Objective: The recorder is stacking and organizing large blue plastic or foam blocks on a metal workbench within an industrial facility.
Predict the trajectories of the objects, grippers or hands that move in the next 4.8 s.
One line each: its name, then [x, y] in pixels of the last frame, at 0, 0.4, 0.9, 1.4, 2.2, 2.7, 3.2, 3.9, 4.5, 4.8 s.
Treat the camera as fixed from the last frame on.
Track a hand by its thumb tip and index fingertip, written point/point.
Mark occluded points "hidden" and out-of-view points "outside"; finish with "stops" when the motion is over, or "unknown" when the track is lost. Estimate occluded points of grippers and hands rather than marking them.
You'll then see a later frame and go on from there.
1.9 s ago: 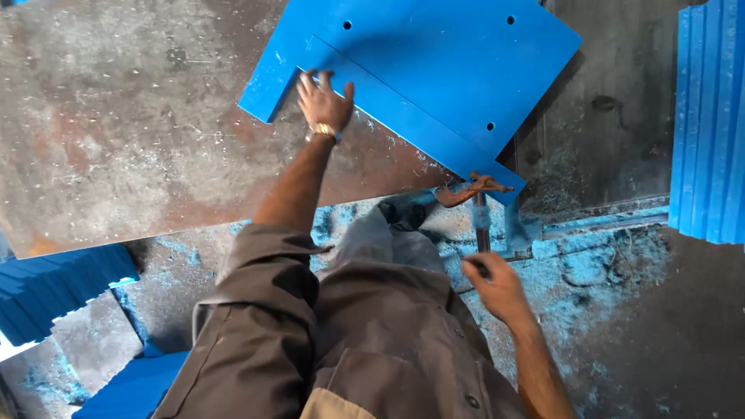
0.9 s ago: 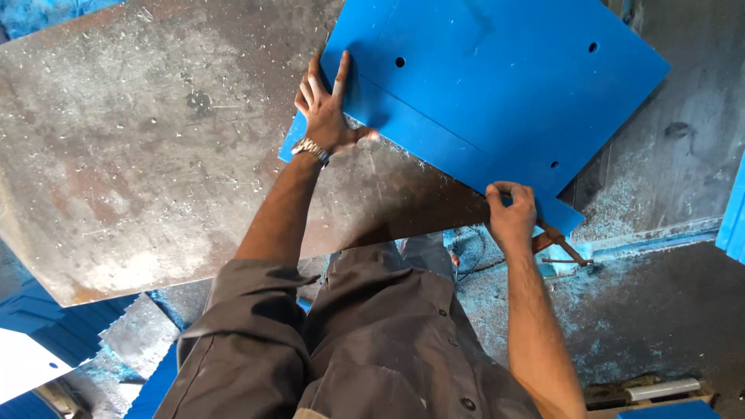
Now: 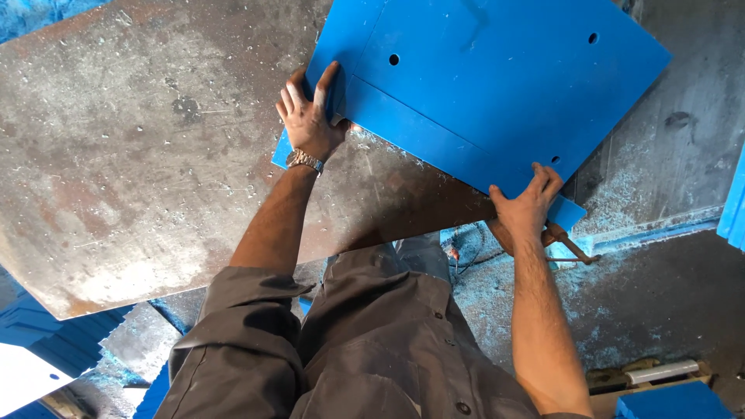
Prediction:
blue plastic panel with holes: [491, 61] [494, 60] [492, 56] [489, 54] [479, 57] [476, 46] [458, 9] stops
red plug with green cord: hidden hidden hidden hidden hidden hidden [494, 311] [494, 311] [442, 313] [449, 313]
left hand: [355, 129]/[332, 63] [367, 136]/[333, 65] [373, 72]/[317, 21] [391, 58]/[318, 6] [393, 59]/[322, 7] [387, 65]/[320, 17] [442, 323]/[442, 313] [445, 338]/[444, 333] [460, 343]/[460, 338] [460, 342]/[460, 337]
right hand: [493, 191]/[539, 165] [498, 183]/[536, 165] [486, 201]/[537, 156] [488, 199]/[538, 147] [489, 199]/[543, 146] [486, 204]/[532, 166] [430, 324]/[431, 319] [433, 312]/[436, 316] [442, 312]/[445, 314] [447, 312]/[450, 314]

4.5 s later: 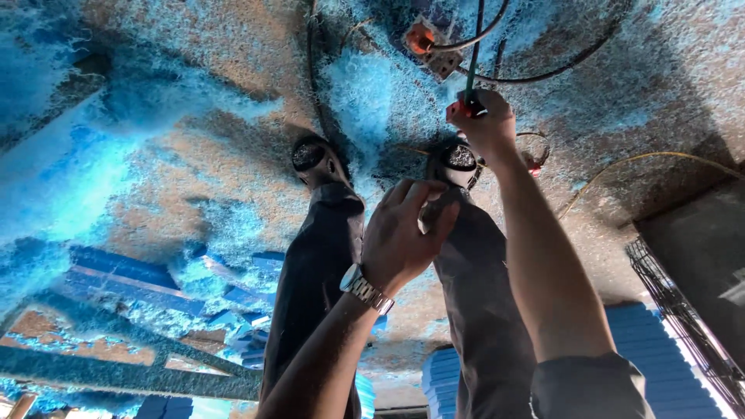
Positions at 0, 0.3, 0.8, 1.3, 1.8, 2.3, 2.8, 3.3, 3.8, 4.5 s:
red plug with green cord: [461, 111] [454, 95] [452, 71] [442, 77] [433, 73] [432, 77] [378, 58] stops
left hand: [453, 207]/[440, 189] [454, 202]/[442, 184] [462, 205]/[450, 187] [465, 203]/[451, 183] [469, 198]/[455, 179] [474, 202]/[460, 185] [400, 305]/[411, 291] outside outside outside
right hand: [454, 112]/[468, 97] [451, 102]/[462, 89] [456, 81]/[474, 62] [442, 86]/[464, 72] [429, 94]/[459, 67] [433, 91]/[458, 74] [433, 219]/[453, 195] outside outside outside

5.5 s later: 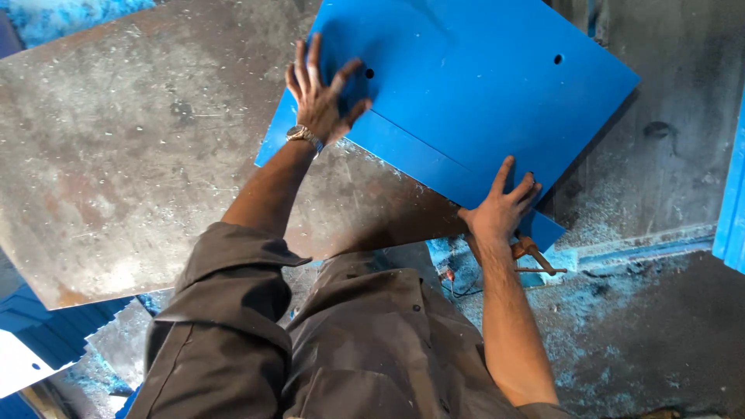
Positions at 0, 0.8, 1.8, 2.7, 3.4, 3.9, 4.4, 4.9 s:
blue plastic panel with holes: [468, 76] [455, 79] [452, 81] [452, 79] [453, 76] [451, 76] [449, 69] [448, 55]
sliding metal table with clamped blue fence: [204, 145] [207, 136] [218, 137] [222, 137] [222, 128] [222, 125] [227, 125] [241, 135]
left hand: [373, 105]/[358, 60] [378, 116]/[370, 79] [378, 115]/[366, 80] [378, 114]/[367, 80] [378, 113]/[366, 79] [377, 112]/[368, 76] stops

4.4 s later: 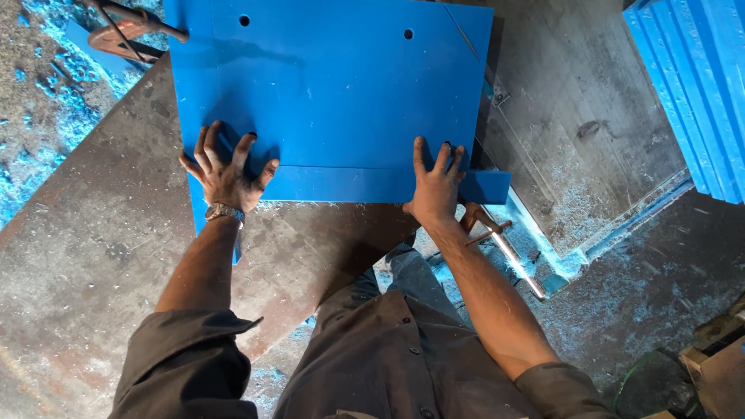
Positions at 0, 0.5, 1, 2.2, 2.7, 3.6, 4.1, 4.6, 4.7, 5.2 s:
blue plastic panel with holes: [343, 84] [341, 82] [345, 103] hidden hidden hidden hidden [331, 106] stops
red plug with green cord: [462, 269] [462, 269] [462, 269] [462, 269] [497, 314] [484, 328] [481, 317] [481, 317] [481, 317] hidden
sliding metal table with clamped blue fence: [140, 256] [141, 247] [138, 265] hidden hidden hidden hidden [180, 271] stops
left hand: [278, 163]/[254, 137] [276, 163]/[251, 137] [344, 251]/[320, 231] [499, 362]/[499, 356] [507, 317]/[519, 315] [506, 319]/[517, 317] [453, 333]/[446, 324] [443, 358]/[433, 350] [423, 353]/[414, 347] [368, 322]/[363, 314]
right hand: [401, 208]/[418, 139] [396, 204]/[416, 137] [403, 189]/[416, 142] [492, 393]/[489, 395] [501, 328]/[511, 332] [492, 337]/[500, 339] [445, 371]/[442, 369] [479, 409]/[480, 405] [487, 412]/[488, 405] outside/[521, 415]

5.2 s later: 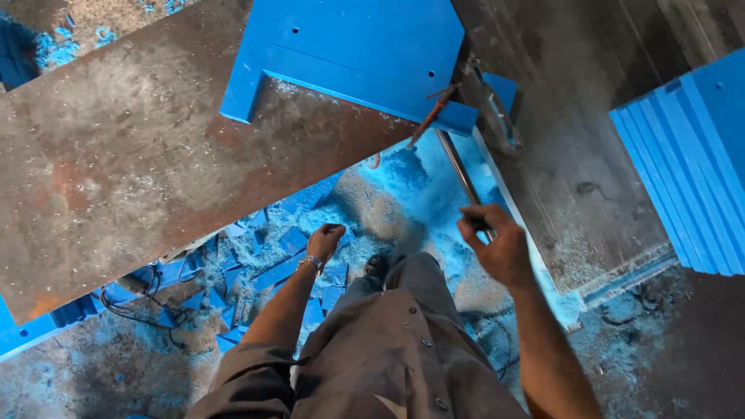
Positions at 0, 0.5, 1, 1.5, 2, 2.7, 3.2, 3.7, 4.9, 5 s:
blue plastic panel with holes: [367, 33] [367, 33] [366, 28] [367, 23] outside outside [83, 54] [49, 197] [50, 203] [50, 203]
left hand: [342, 229]/[339, 228] [324, 159]/[324, 161] [318, 111]/[316, 116] [347, 78]/[334, 47] [324, 28]/[297, 13] [242, 24]/[227, 15] [137, 112]/[84, 82] [59, 252]/[68, 254] [147, 208]/[145, 211] [163, 192]/[163, 193]
right hand: [459, 224]/[464, 212] outside outside outside outside outside [44, 42]/[67, 38] [29, 231]/[9, 213] [218, 170]/[229, 164] [211, 174]/[223, 168]

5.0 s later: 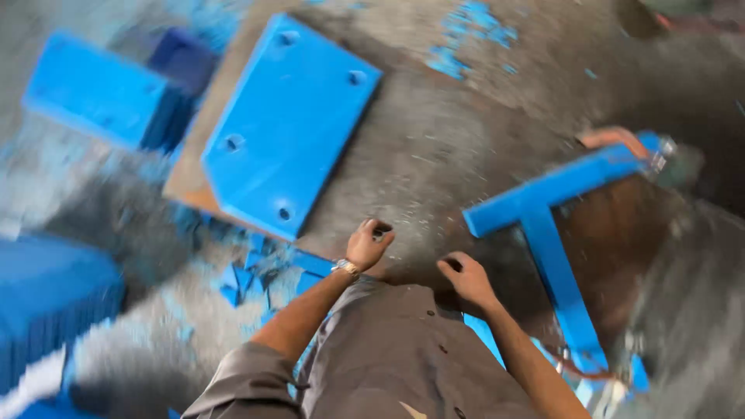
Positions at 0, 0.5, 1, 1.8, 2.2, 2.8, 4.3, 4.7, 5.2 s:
sliding metal table with clamped blue fence: [448, 186] [448, 186] [448, 186] [475, 194] [464, 212] [458, 241] [515, 225] [513, 224] [599, 265]
small blue triangular offcut: [639, 375] [639, 375] [639, 375] outside outside [484, 409] hidden hidden hidden
left hand: [391, 234]/[386, 229] [487, 259]/[478, 253] [528, 309]/[517, 301] [517, 308]/[521, 280] [517, 310]/[519, 281] [517, 314]/[522, 288] [508, 316]/[505, 283] [503, 313]/[500, 281] [599, 325]/[590, 314]
right hand: [440, 265]/[444, 260] [571, 383]/[578, 384] [644, 399]/[644, 400] outside outside outside outside outside outside

